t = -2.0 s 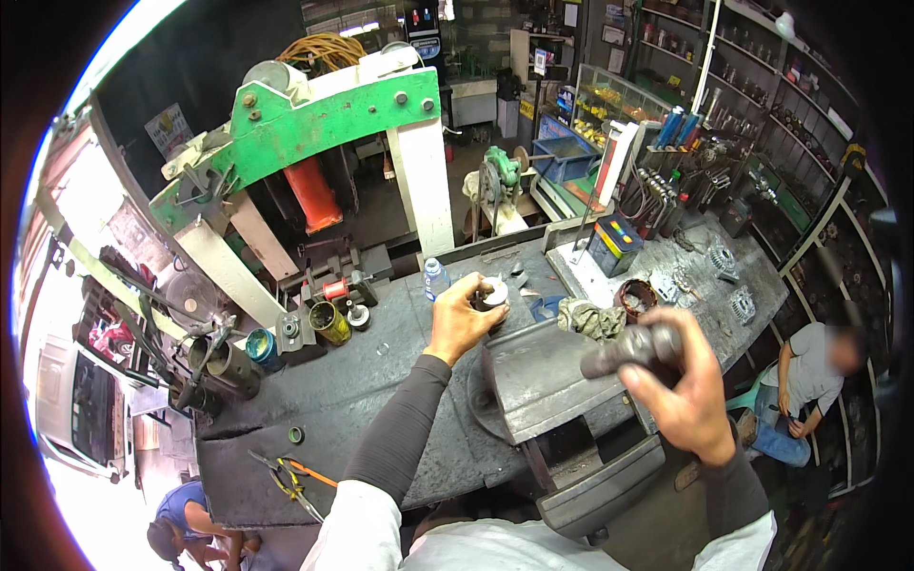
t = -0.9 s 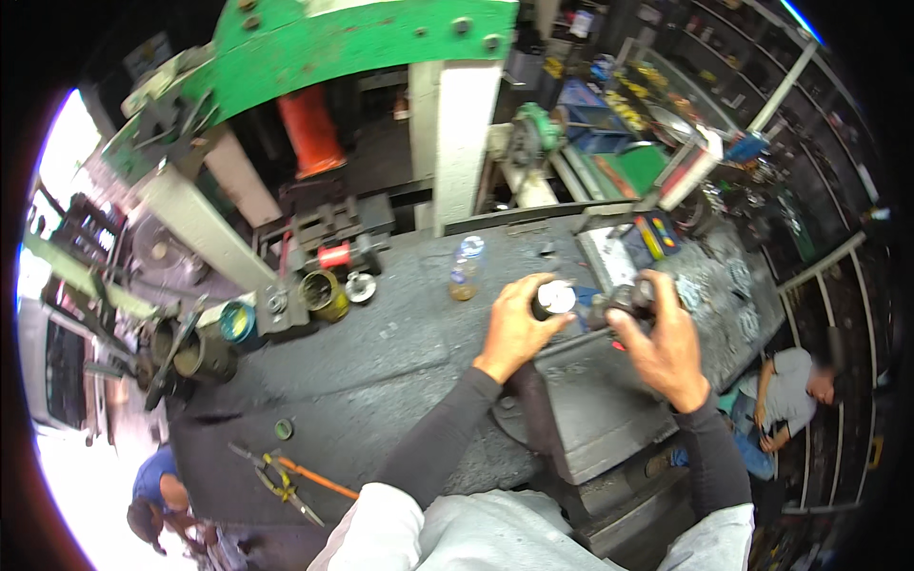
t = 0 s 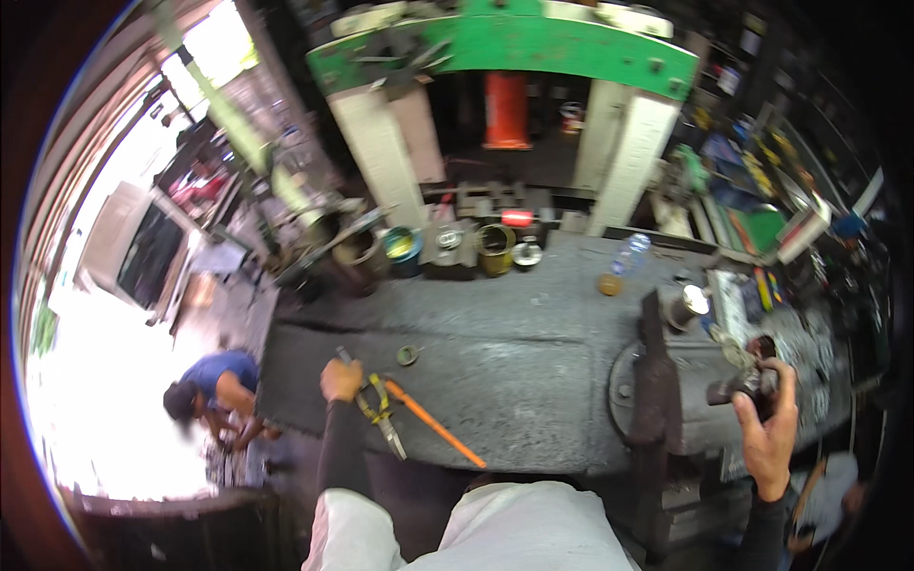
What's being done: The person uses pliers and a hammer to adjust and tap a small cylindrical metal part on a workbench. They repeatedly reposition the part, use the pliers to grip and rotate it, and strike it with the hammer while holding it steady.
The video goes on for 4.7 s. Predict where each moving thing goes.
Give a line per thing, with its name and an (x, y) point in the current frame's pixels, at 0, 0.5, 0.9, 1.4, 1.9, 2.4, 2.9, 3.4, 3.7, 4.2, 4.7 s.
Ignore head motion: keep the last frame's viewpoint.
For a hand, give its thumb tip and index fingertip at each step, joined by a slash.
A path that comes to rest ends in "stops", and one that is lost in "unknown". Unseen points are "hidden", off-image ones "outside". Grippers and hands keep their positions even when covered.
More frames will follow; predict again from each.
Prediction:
ball-peen hammer: (745, 387) (776, 418) (786, 415) (793, 347) (780, 283) (796, 319) (786, 360) (775, 376) (771, 378) (746, 407) (725, 436)
steel punch rod: (346, 360) (602, 275) (714, 268) (708, 280) (716, 279) (691, 235) (678, 297) (675, 298) (675, 297) (676, 297) (670, 301)
left hand: (357, 362)/(343, 370) (602, 274)/(602, 264) (711, 284)/(710, 264) (700, 293)/(703, 279) (713, 299)/(718, 275) (702, 244)/(698, 240) (694, 333)/(689, 286) (698, 321)/(690, 288) (696, 325)/(688, 295) (698, 325)/(692, 292) (691, 335)/(686, 296)
right hand: (741, 398)/(761, 362) (768, 424)/(799, 396) (781, 417)/(808, 395) (787, 349)/(810, 324) (773, 285)/(791, 260) (792, 314)/(809, 295) (779, 351)/(801, 336) (768, 369)/(789, 355) (764, 372)/(786, 357) (734, 418)/(753, 377) (722, 471)/(722, 413)

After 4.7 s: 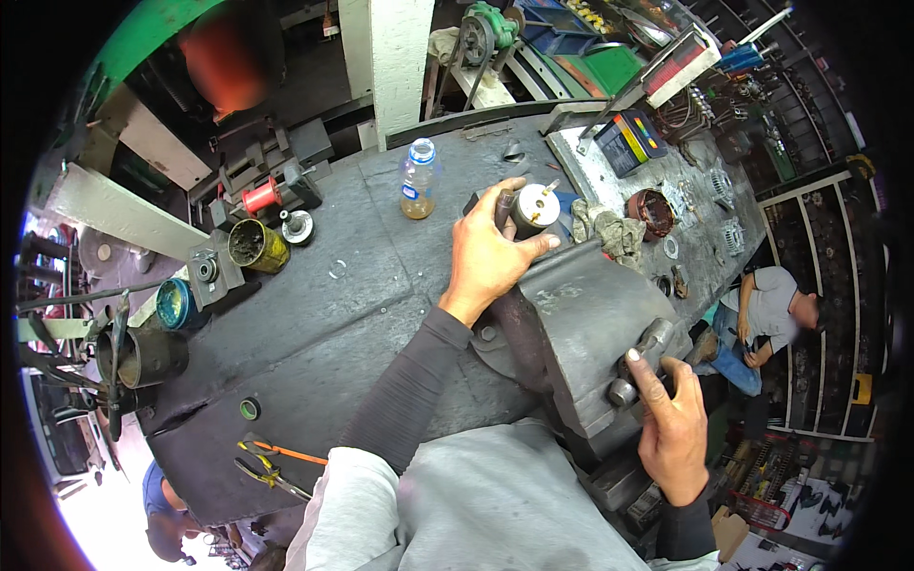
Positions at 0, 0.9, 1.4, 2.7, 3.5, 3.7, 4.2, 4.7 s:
ball-peen hammer: (643, 365) (645, 371) (645, 371) (633, 368) (726, 169) (682, 107) (636, 92) (631, 109)
steel punch rod: (503, 210) (499, 220) (498, 221) (558, 166) (557, 167) (557, 167) (557, 167) (553, 174)
left hand: (550, 242)/(525, 192) (542, 240)/(517, 194) (546, 239)/(519, 196) (582, 178)/(588, 165) (564, 191)/(562, 176) (565, 191)/(564, 174) (562, 192)/(558, 175) (560, 194)/(556, 181)
right hand: (652, 410)/(630, 354) (562, 228)/(527, 182) (558, 228)/(525, 189) (657, 405)/(653, 339) (727, 184)/(734, 131) (679, 128)/(703, 80) (638, 84)/(671, 56) (642, 99)/(676, 70)

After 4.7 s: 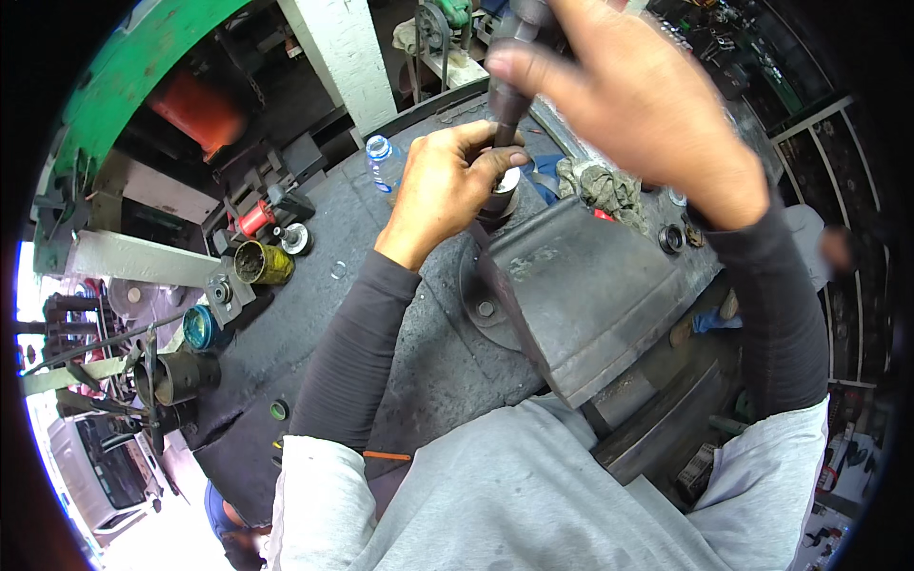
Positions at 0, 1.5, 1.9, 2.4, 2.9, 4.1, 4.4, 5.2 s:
ball-peen hammer: (520, 50) (518, 47) (522, 44) (513, 18) (502, 55) (525, 54) (592, 60) (526, 44)
steel punch rod: (504, 140) (500, 138) (499, 137) (497, 137) (496, 143) (480, 142) (477, 126) (490, 144)
left hand: (515, 158)/(511, 145) (512, 160)/(510, 147) (512, 161)/(510, 147) (510, 159)/(510, 145) (507, 162)/(506, 149) (498, 160)/(499, 143) (497, 145)/(492, 127) (509, 162)/(502, 146)
right hand: (510, 35)/outside (516, 39)/outside (510, 47)/(539, 7) (514, 10)/outside (501, 66)/(523, 11) (509, 57)/(538, 19) (594, 74)/(625, 43) (555, 66)/(583, 22)

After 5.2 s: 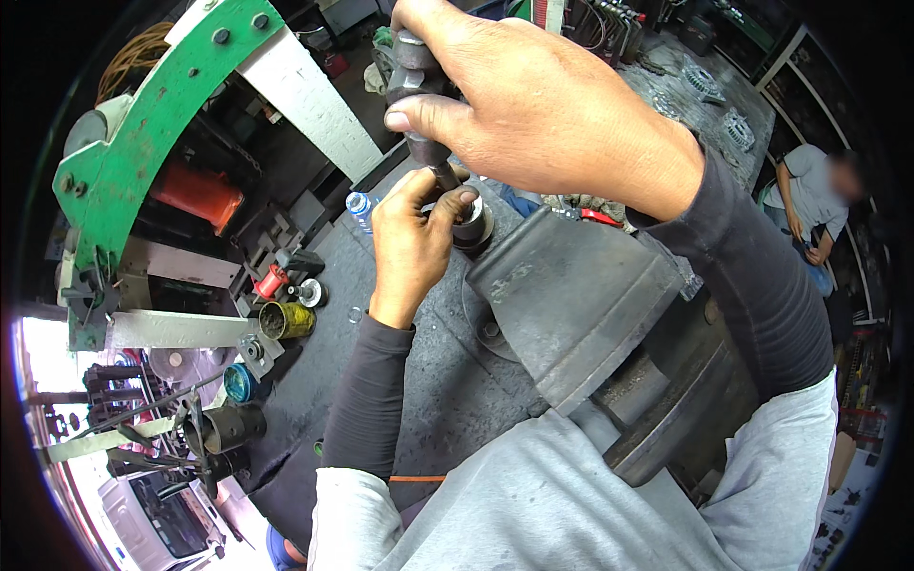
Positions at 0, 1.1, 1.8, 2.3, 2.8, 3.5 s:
ball-peen hammer: (416, 94) (398, 83) (444, 83) (404, 110) (380, 78) (394, 72)
right hand: (436, 111)/(453, 53) (383, 100)/(385, 30) (414, 90)/(435, 40) (413, 137)/(416, 69) (402, 101)/(413, 36) (390, 86)/(408, 29)

